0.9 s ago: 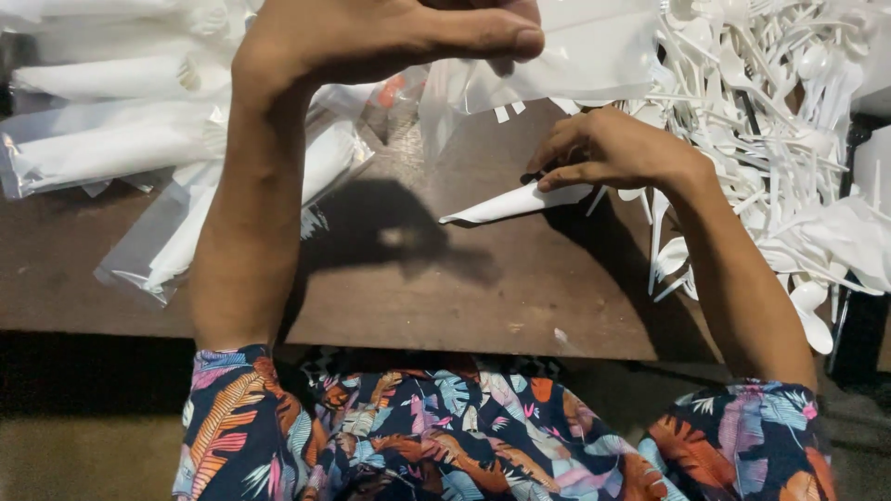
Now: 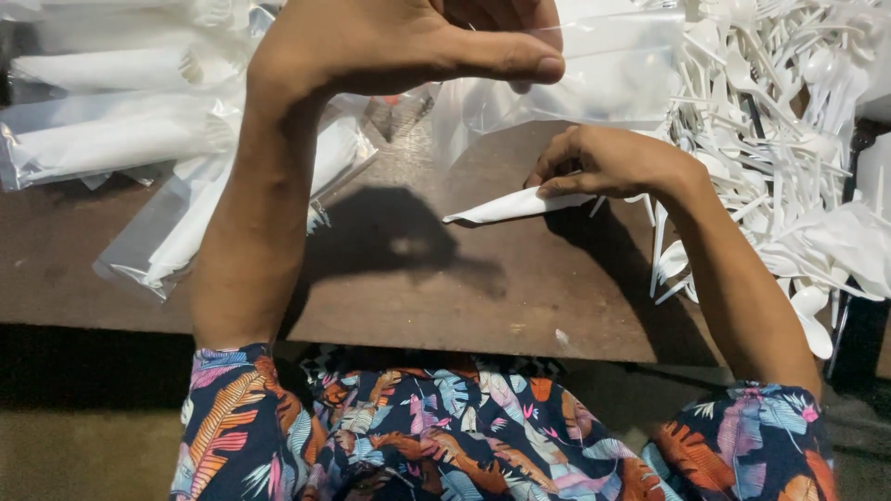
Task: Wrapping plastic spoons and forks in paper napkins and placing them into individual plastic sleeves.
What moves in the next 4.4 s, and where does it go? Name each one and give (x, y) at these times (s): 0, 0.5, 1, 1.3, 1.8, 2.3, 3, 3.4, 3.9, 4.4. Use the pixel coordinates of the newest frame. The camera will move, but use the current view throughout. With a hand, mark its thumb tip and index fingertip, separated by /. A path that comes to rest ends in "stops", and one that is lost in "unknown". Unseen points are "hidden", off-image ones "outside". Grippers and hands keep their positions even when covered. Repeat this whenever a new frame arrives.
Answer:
clear plastic sleeve: (557, 77) (557, 78) (531, 70) (503, 88) (514, 94) (533, 113) (547, 82) (553, 42) (566, 13) (575, 1)
napkin-wrapped spoon and fork: (529, 203) (533, 205) (567, 175) (705, 133) (687, 138) (667, 127) (631, 56) outside outside outside
left hand: (559, 63)/(547, 66) (558, 62)/(545, 62) (535, 63)/(525, 54) (514, 74)/(517, 42) (513, 88)/(520, 48) (540, 121)/(547, 75) (559, 112)/(566, 91) (574, 60)/(566, 59) (594, 20)/(587, 8) (596, 18)/outside
right hand: (541, 196)/(536, 192) (546, 202)/(537, 194) (594, 178)/(579, 171) (746, 146)/(733, 124) (734, 145)/(714, 120) (719, 129)/(688, 79) (814, 29)/outside unknown

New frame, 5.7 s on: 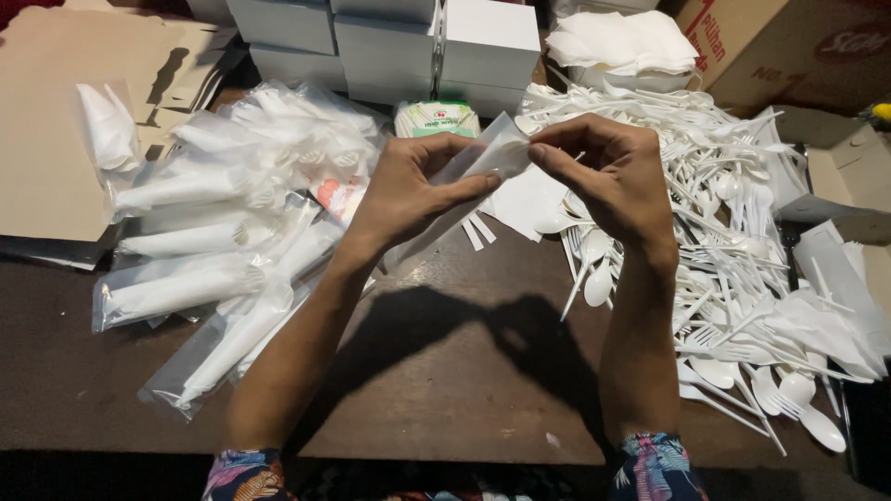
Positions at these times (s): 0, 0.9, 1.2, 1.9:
right hand: (527, 148)/(532, 133) (520, 153)/(522, 130) (524, 151)/(518, 142) (506, 173)/(521, 145)

